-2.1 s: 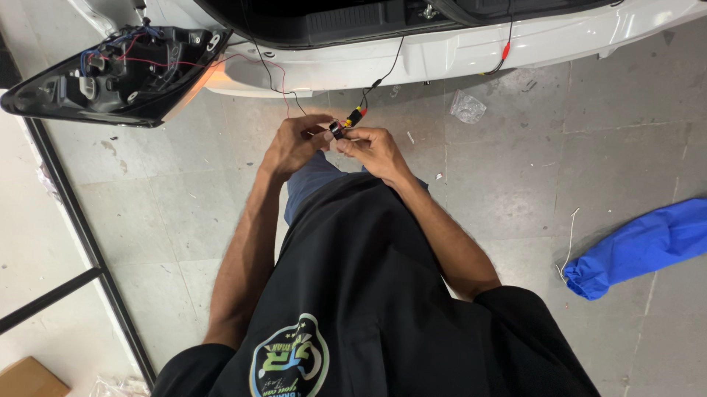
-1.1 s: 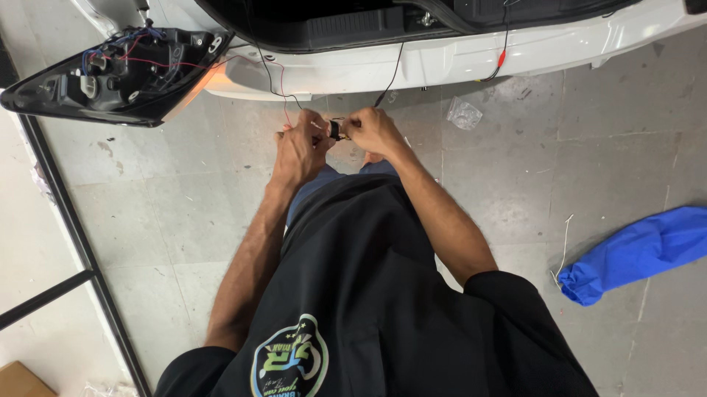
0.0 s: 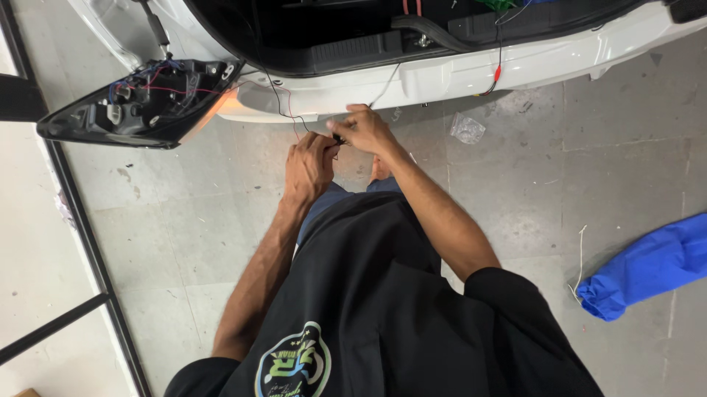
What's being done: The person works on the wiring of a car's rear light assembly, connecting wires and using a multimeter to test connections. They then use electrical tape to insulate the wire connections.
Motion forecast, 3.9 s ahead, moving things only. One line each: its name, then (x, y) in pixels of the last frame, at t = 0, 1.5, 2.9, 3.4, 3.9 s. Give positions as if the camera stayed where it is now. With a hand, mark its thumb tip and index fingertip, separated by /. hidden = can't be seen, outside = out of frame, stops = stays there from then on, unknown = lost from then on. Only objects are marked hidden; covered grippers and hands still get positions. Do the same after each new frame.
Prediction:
black electrical tape roll: (337, 140) (340, 146) (350, 157) (340, 142) hidden
left hand: (334, 148)/(332, 145) (335, 144)/(337, 134) (334, 152)/(341, 139) (332, 136)/(340, 141) (336, 133)/(336, 139)
right hand: (327, 125)/(342, 132) (347, 126)/(354, 121) (345, 131)/(352, 126) (346, 147)/(338, 146) (335, 131)/(343, 150)

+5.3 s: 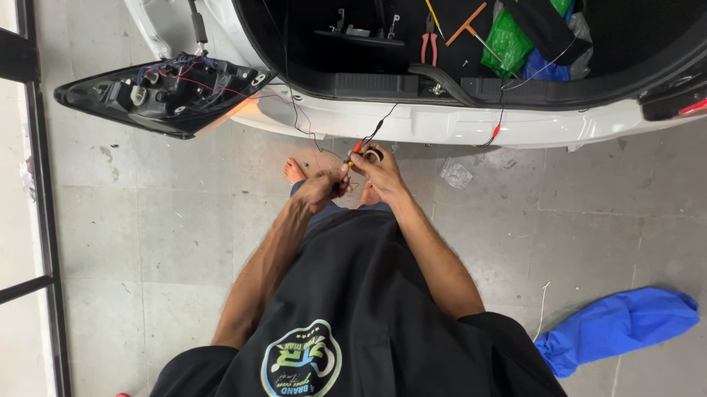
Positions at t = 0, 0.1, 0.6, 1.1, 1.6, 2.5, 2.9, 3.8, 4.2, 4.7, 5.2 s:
black electrical tape roll: (374, 154) (373, 150) (393, 136) (384, 138) (447, 128) (346, 179) (367, 146) (126, 165) hidden hidden hidden
thin cable with yellow and red connectors: (352, 158) (352, 153) (368, 133) (372, 129) (439, 115) (315, 173) (299, 160) (125, 85) (169, 51) stops
left hand: (345, 164)/(347, 178) (346, 162)/(348, 177) (324, 161)/(312, 144) (376, 162)/(362, 137) (241, 196)/(247, 200) (258, 230)/(256, 226) (151, 184)/(154, 179) (83, 132)/(96, 106) (57, 170)/(67, 151) (88, 166)/(104, 150) (112, 174)/(122, 159)
right hand: (355, 156)/(361, 153) (355, 152)/(360, 149) (375, 128)/(378, 130) (381, 124)/(378, 125) (453, 113)/(455, 110) (320, 192)/(320, 188) (334, 147)/(338, 142) (97, 161)/(115, 165) (160, 217)/(161, 237) (161, 182)/(175, 197) (157, 162)/(165, 178)

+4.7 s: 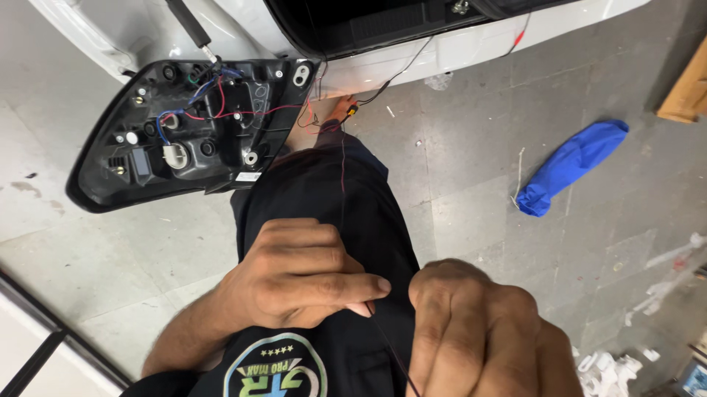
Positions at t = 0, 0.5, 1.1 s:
thin cable with yellow and red connectors: (350, 112) (372, 117) (384, 119)
left hand: (371, 311)/(381, 286) (388, 303)/(395, 283) (353, 185)/(348, 146)
right hand: (473, 297)/(482, 302) (480, 284)/(490, 296) (395, 171)/(400, 161)

